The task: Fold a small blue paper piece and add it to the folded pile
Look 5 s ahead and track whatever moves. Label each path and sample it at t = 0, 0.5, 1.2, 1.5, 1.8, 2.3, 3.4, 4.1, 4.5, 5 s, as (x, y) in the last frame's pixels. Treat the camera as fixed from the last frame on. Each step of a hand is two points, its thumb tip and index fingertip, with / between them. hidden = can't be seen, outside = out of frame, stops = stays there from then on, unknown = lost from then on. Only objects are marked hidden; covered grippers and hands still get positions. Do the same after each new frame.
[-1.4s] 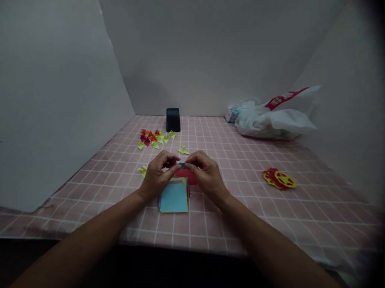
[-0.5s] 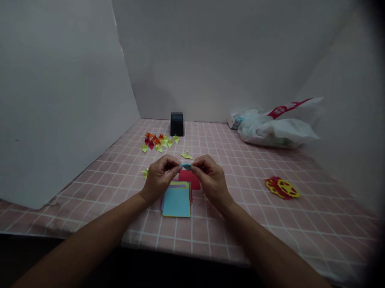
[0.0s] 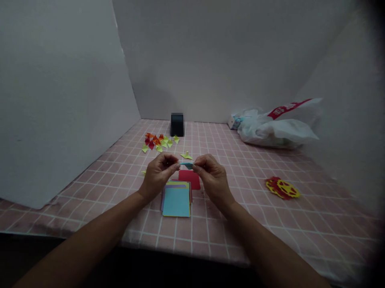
left hand: (181, 165)/(177, 162) (181, 166)/(179, 168) (186, 172)/(183, 174) (182, 165)/(179, 167) (185, 170)/(182, 171) (186, 171)/(184, 169) (184, 173)/(183, 172) (182, 172)/(181, 176) (182, 172)/(181, 175) (182, 171)/(180, 172)
right hand: (193, 166)/(196, 170) (191, 166)/(195, 171) (187, 171)/(190, 174) (189, 168)/(191, 172) (186, 172)/(188, 176) (184, 172)/(187, 173) (183, 174)/(189, 177) (184, 170)/(186, 175) (185, 170)/(185, 175) (189, 169)/(191, 173)

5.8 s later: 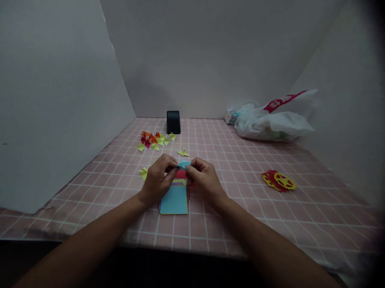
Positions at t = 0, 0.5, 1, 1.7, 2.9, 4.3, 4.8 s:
small folded blue paper: (183, 165) (184, 167) (180, 167) (180, 169) (178, 177) (180, 181) (176, 173)
left hand: (176, 169)/(176, 170) (177, 169)/(177, 170) (179, 166)/(174, 165) (181, 167)/(181, 169) (181, 167)/(181, 173) (182, 173)/(183, 177) (177, 165)/(178, 169)
right hand: (185, 168)/(190, 172) (186, 168)/(191, 172) (181, 174)/(188, 179) (181, 174)/(188, 183) (180, 169)/(187, 172) (181, 169)/(185, 173) (178, 170)/(183, 173)

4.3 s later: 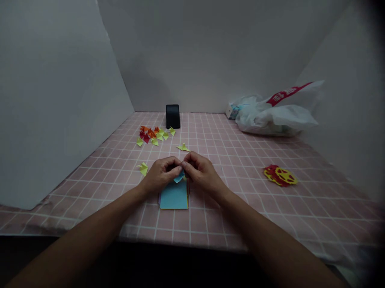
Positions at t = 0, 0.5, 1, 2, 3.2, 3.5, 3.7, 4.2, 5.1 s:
small folded blue paper: (179, 176) (176, 168) (178, 166) stops
left hand: (182, 168)/(183, 172) (177, 160)/(177, 164) (178, 162)/(178, 167) (179, 164)/(178, 166) (177, 162)/(176, 163) (180, 164)/(178, 163) (181, 164)/(180, 160) stops

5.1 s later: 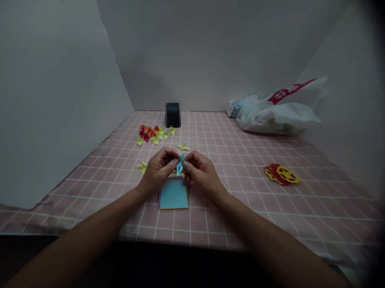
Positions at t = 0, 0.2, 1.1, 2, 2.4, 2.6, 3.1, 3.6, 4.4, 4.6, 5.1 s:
left hand: (179, 161)/(178, 159) (180, 162)/(178, 159) (181, 162)/(179, 162) (179, 160)/(171, 163) (183, 166)/(176, 163) (185, 167)/(180, 158) (182, 159)/(182, 159) (182, 160)/(181, 159) stops

